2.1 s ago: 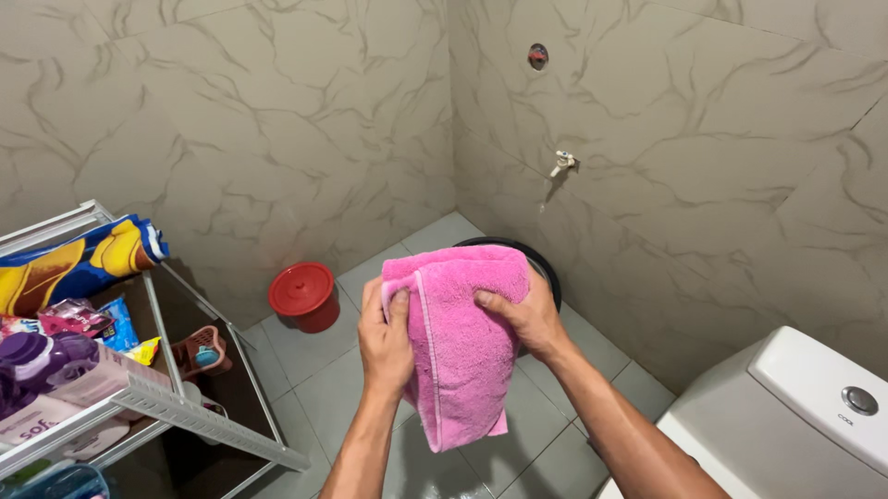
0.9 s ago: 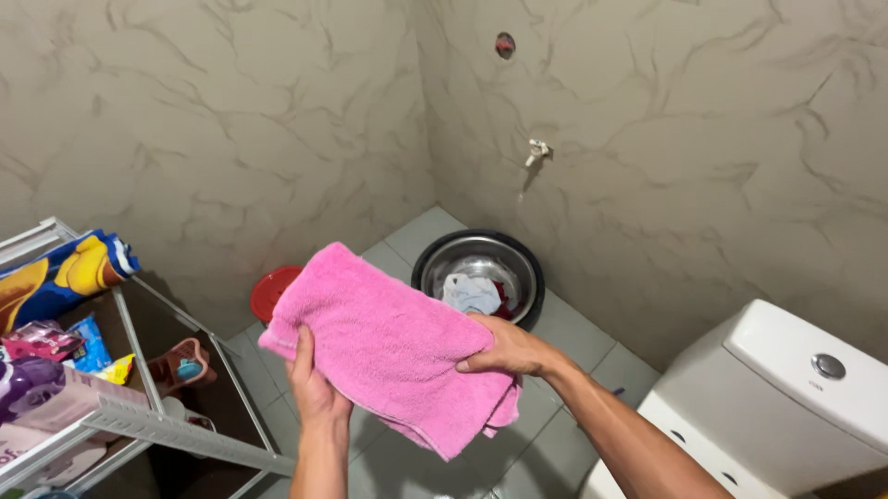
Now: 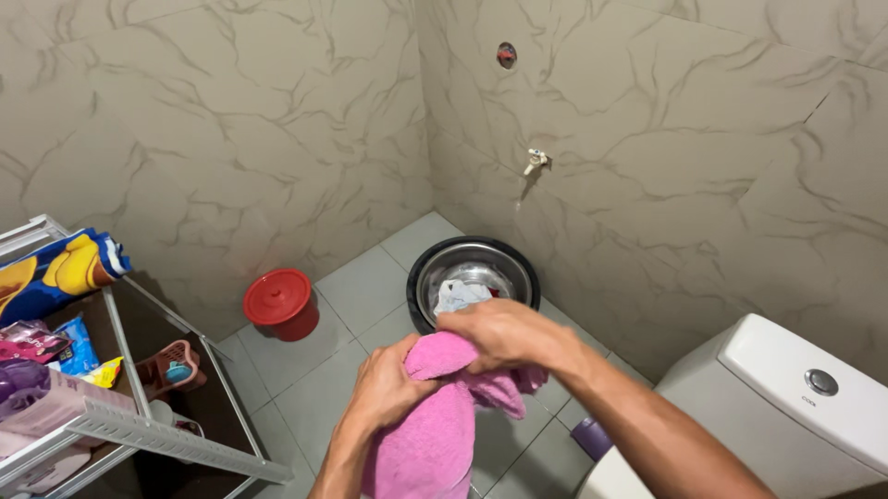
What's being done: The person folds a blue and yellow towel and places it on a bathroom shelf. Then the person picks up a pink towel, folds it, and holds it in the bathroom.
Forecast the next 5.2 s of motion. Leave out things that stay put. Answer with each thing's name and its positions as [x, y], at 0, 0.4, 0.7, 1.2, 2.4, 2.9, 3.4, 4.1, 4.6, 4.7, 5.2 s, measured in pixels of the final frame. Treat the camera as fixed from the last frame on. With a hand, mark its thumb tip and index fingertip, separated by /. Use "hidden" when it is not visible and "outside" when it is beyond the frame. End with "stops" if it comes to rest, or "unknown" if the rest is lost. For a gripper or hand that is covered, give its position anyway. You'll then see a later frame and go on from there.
pink towel: [433, 409] [444, 393] [443, 387] [439, 391] [432, 365] [440, 366] [461, 329] [423, 355] [419, 343] [421, 349] [437, 345]
left hand: [443, 381]/[434, 349] [437, 377]/[436, 347] [436, 379]/[434, 346] [434, 382]/[427, 346] [390, 338]/[391, 318] [404, 351]/[384, 328] [408, 399]/[394, 354] [415, 325]/[384, 311] [402, 343]/[396, 304] [388, 337]/[390, 304] [355, 321]/[331, 323]
right hand: [468, 377]/[451, 337] [511, 324]/[500, 302] [490, 295]/[481, 281] [492, 285]/[490, 286] [502, 323]/[449, 354] [447, 334]/[452, 294] [509, 290]/[481, 293] [466, 347]/[484, 341] [430, 347]/[425, 297] [450, 324]/[437, 300] [493, 286]/[483, 280]

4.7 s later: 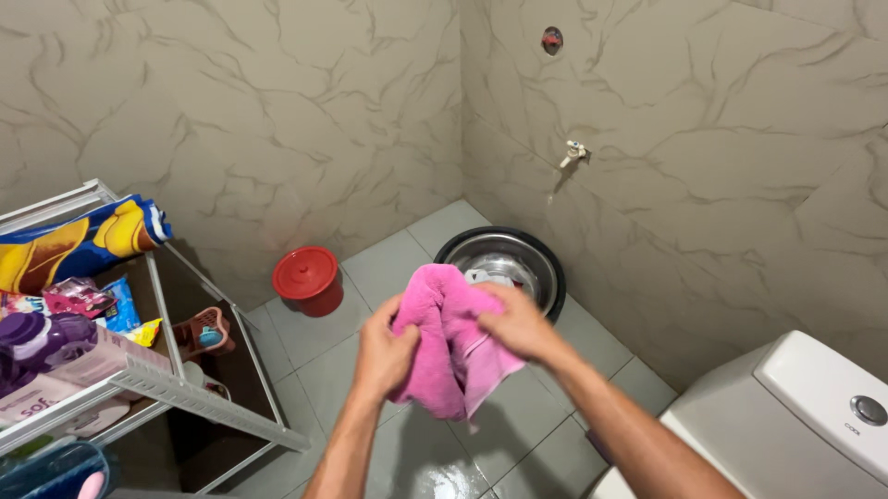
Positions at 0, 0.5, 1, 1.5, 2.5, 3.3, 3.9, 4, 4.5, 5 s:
pink towel: [447, 340] [463, 337] [445, 340] [445, 335] [447, 331] [441, 352] [446, 342] [443, 339] [448, 365] [449, 343]
left hand: [414, 325]/[418, 293] [383, 307]/[358, 307] [392, 323]/[364, 315] [381, 318]/[366, 300] [355, 302]/[339, 304] [371, 312]/[350, 313] [370, 305]/[349, 304] [373, 306]/[351, 307] [389, 310]/[365, 310] [393, 312]/[371, 307]
right hand: [477, 317]/[465, 291] [524, 282]/[514, 274] [528, 289]/[522, 269] [522, 294]/[520, 270] [529, 278]/[540, 260] [528, 307]/[524, 284] [520, 314]/[529, 296] [519, 313]/[518, 290] [509, 327]/[501, 312] [503, 315]/[515, 297]

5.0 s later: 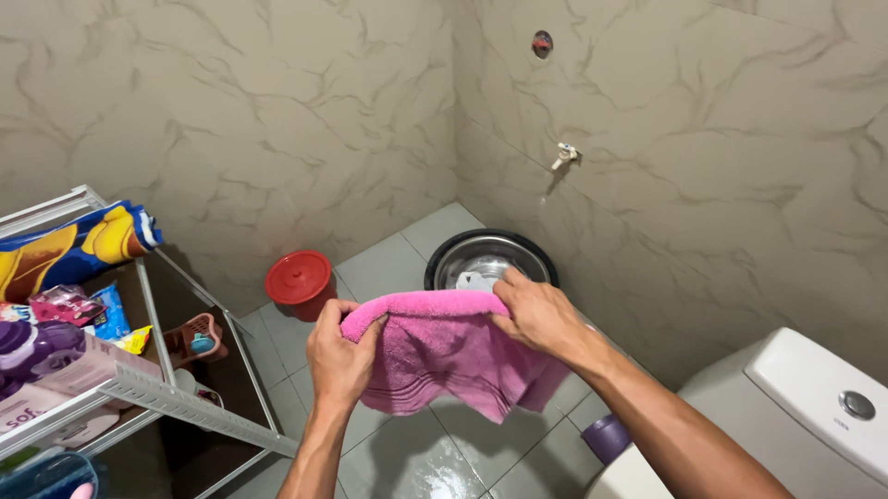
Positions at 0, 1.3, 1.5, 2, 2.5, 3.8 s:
pink towel: [437, 347] [419, 332] [397, 327] [379, 335] [349, 331] [333, 306]
left hand: [379, 318]/[357, 313] [395, 311]/[373, 284] [367, 299]/[345, 280] [341, 301]/[313, 266] [314, 301]/[295, 274] [296, 295]/[259, 283]
right hand: [490, 317]/[501, 299] [428, 270]/[431, 259] [409, 284]/[417, 244] [385, 306]/[380, 274] [362, 307]/[350, 263] [329, 247]/[320, 228]

